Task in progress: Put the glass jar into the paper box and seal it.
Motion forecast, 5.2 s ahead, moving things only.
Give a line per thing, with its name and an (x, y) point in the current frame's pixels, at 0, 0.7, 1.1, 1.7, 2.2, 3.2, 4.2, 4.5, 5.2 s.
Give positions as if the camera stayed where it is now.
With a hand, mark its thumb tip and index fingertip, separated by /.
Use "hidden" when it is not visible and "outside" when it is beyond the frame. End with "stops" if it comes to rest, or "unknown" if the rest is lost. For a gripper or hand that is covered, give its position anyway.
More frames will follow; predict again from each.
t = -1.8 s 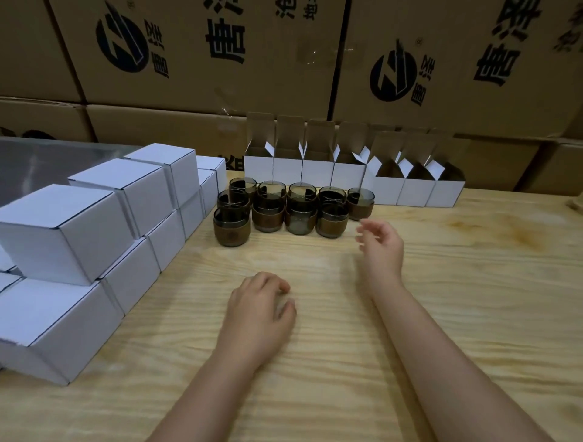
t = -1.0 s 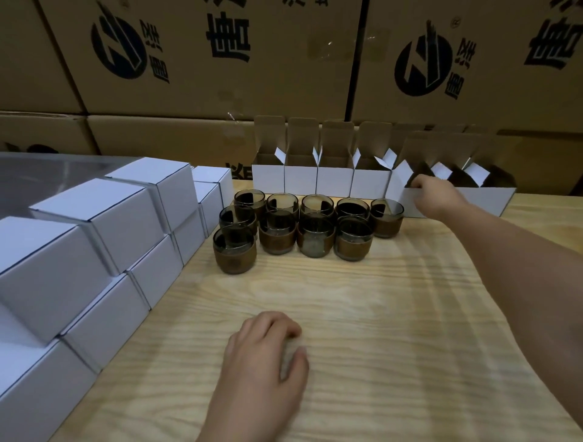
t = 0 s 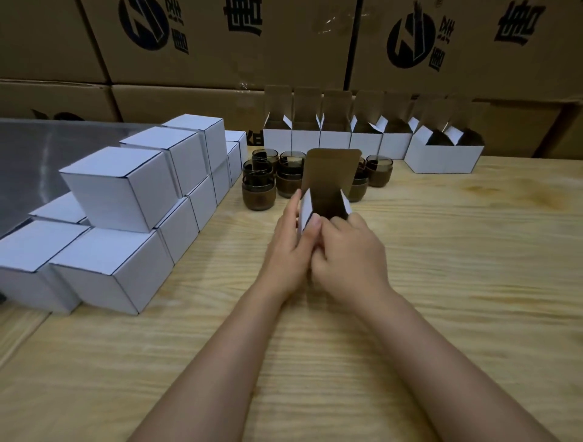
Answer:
white paper box: (325, 211) (327, 237) (326, 245) (323, 245) (326, 248) (330, 245) (333, 251) stops
smoky glass jar with brown sleeve: (259, 192) (259, 192) (259, 192) (259, 192) (259, 192) (262, 197) (342, 229) (340, 235) (344, 235)
left hand: (322, 213)/(301, 185) (314, 216)/(308, 182) (299, 210)/(304, 192) (282, 221)/(287, 215) (291, 221)/(300, 209) (260, 190)/(258, 188) (351, 226)/(335, 228) (342, 232)/(318, 226) (298, 209)/(292, 203)
right hand: (319, 235)/(315, 233) (367, 216)/(361, 211) (356, 232)/(334, 205) (352, 233)/(342, 179) (356, 238)/(334, 208) (347, 217)/(336, 195) (365, 203)/(336, 196) stops

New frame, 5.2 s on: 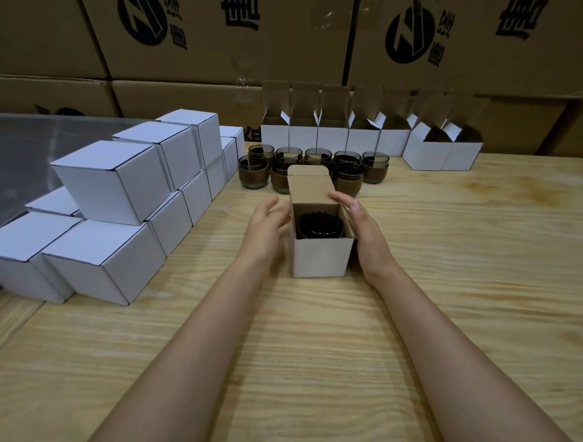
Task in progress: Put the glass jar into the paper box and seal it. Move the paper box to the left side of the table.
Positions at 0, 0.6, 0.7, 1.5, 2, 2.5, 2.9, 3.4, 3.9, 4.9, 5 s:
white paper box: (322, 242) (326, 245) (326, 245) (326, 246) (324, 246) (323, 246) (315, 234) (255, 229) (80, 218) (77, 224) (77, 224)
left hand: (288, 203)/(284, 198) (303, 217)/(308, 192) (304, 217)/(310, 192) (304, 209)/(312, 206) (307, 210)/(313, 211) (308, 231)/(309, 213) (325, 220)/(308, 210) (260, 244)/(226, 181) (69, 214)/(26, 171) (292, 235)/(302, 228) (295, 249)/(311, 241)
right hand: (353, 198)/(326, 190) (352, 201)/(352, 178) (336, 210)/(350, 178) (331, 226)/(331, 210) (334, 238)/(336, 222) (338, 238)/(333, 234) (321, 222)/(312, 202) (350, 203)/(337, 187) (347, 202)/(320, 203) (334, 213)/(315, 207) (333, 216)/(315, 208)

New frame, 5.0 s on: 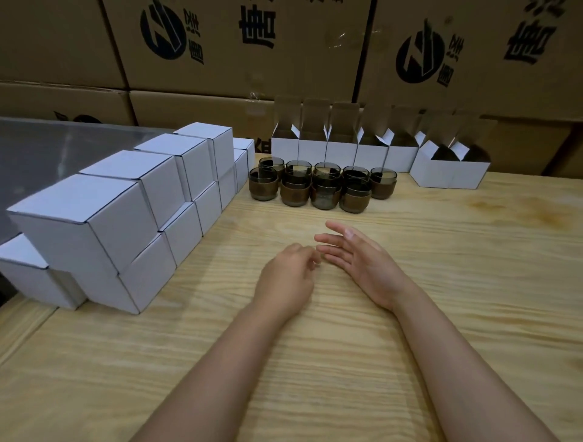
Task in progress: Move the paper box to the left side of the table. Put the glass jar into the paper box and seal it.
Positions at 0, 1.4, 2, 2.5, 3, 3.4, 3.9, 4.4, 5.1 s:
white paper box: (435, 167) (430, 170) (384, 217) (308, 222) (319, 249) (320, 250) (314, 252) (314, 253) (317, 257)
left hand: (304, 263)/(320, 256) (314, 260)/(314, 252) (322, 245)/(313, 238) (307, 222)/(288, 194) (314, 233)/(306, 194) (307, 231)/(306, 195) (281, 222)/(286, 199) (276, 231)/(281, 204) (285, 232)/(287, 209)
right hand: (343, 232)/(324, 223) (435, 171)/(436, 165) (382, 220)/(383, 215) (305, 228)/(295, 231) (334, 211)/(329, 206) (356, 241)/(343, 223) (348, 242)/(331, 206) (341, 230)/(332, 209) (332, 231)/(324, 213)

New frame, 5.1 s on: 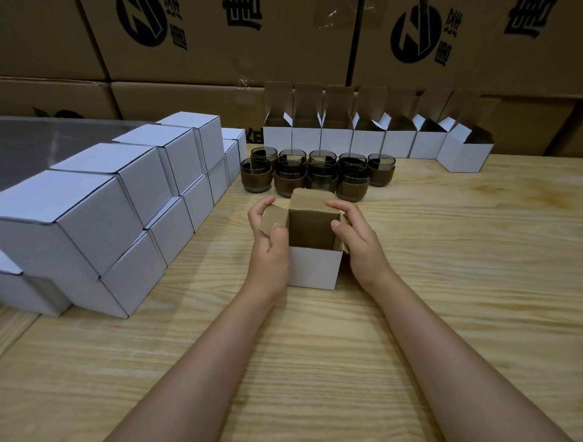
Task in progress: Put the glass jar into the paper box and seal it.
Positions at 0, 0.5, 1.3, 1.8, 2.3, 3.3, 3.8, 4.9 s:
smoky glass jar with brown sleeve: (256, 175) (256, 175) (264, 181) (301, 178) (324, 216) (317, 226) stops
left hand: (279, 224)/(281, 200) (241, 202)/(244, 184) (265, 176)/(261, 173) (316, 171)/(300, 170) (335, 218)/(312, 210) (298, 212)/(271, 187) (293, 197)/(297, 181) (305, 220)/(304, 194)
right hand: (329, 221)/(321, 203) (334, 219)/(328, 195) (331, 216)/(327, 192) (335, 210)/(326, 192) (342, 208)/(329, 192) (339, 207)/(329, 189) (340, 207)/(330, 189) (331, 214)/(332, 190)

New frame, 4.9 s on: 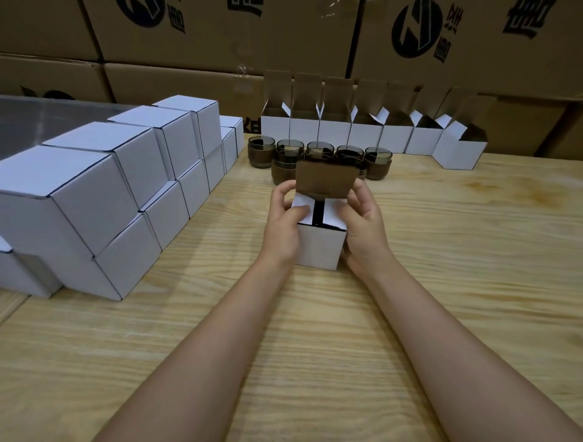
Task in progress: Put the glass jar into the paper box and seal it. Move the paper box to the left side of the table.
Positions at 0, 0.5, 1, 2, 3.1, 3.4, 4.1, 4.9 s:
white paper box: (320, 231) (319, 230) (321, 229) (294, 191) (210, 101) stops
white paper box: (459, 147) (459, 147) (459, 147) (459, 147) (459, 147) (459, 147) (455, 145) (420, 177)
left hand: (303, 208)/(302, 182) (278, 188)/(303, 193) (299, 201)/(303, 194) (248, 192)/(258, 190) (274, 214)/(285, 204) (277, 213)/(289, 203) (285, 218)/(299, 216) (290, 214)/(303, 212)
right hand: (328, 203)/(330, 179) (321, 216)/(325, 203) (321, 225)/(324, 211) (296, 202)/(312, 171) (220, 96)/(220, 90) (297, 104)/(292, 99) (453, 152)/(468, 138) (420, 166)/(420, 173)

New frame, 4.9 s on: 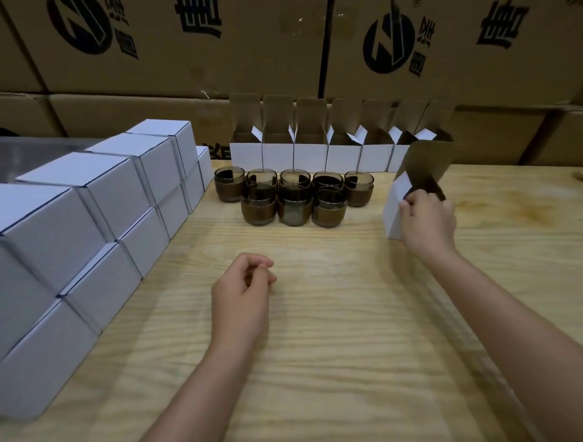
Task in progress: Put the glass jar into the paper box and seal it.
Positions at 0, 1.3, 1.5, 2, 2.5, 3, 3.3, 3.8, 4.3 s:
white paper box: (406, 207) (282, 278) (283, 275) (279, 278) (277, 282) stops
smoky glass jar with brown sleeve: (230, 184) (230, 184) (230, 184) (230, 184) (230, 184) (230, 184) (230, 184) (230, 184) (212, 181)
left hand: (260, 266)/(275, 265) (256, 239)/(249, 216) (247, 238)/(243, 217) (234, 240)/(232, 228) (230, 266)/(247, 235) (232, 267)/(244, 229) (216, 230)/(217, 210) (225, 193)/(220, 174) (221, 171)/(215, 171)
right hand: (405, 195)/(406, 201) (316, 235)/(296, 218) (328, 250)/(308, 234) (310, 258)/(289, 222) (312, 253)/(289, 220) (297, 255)/(290, 223) stops

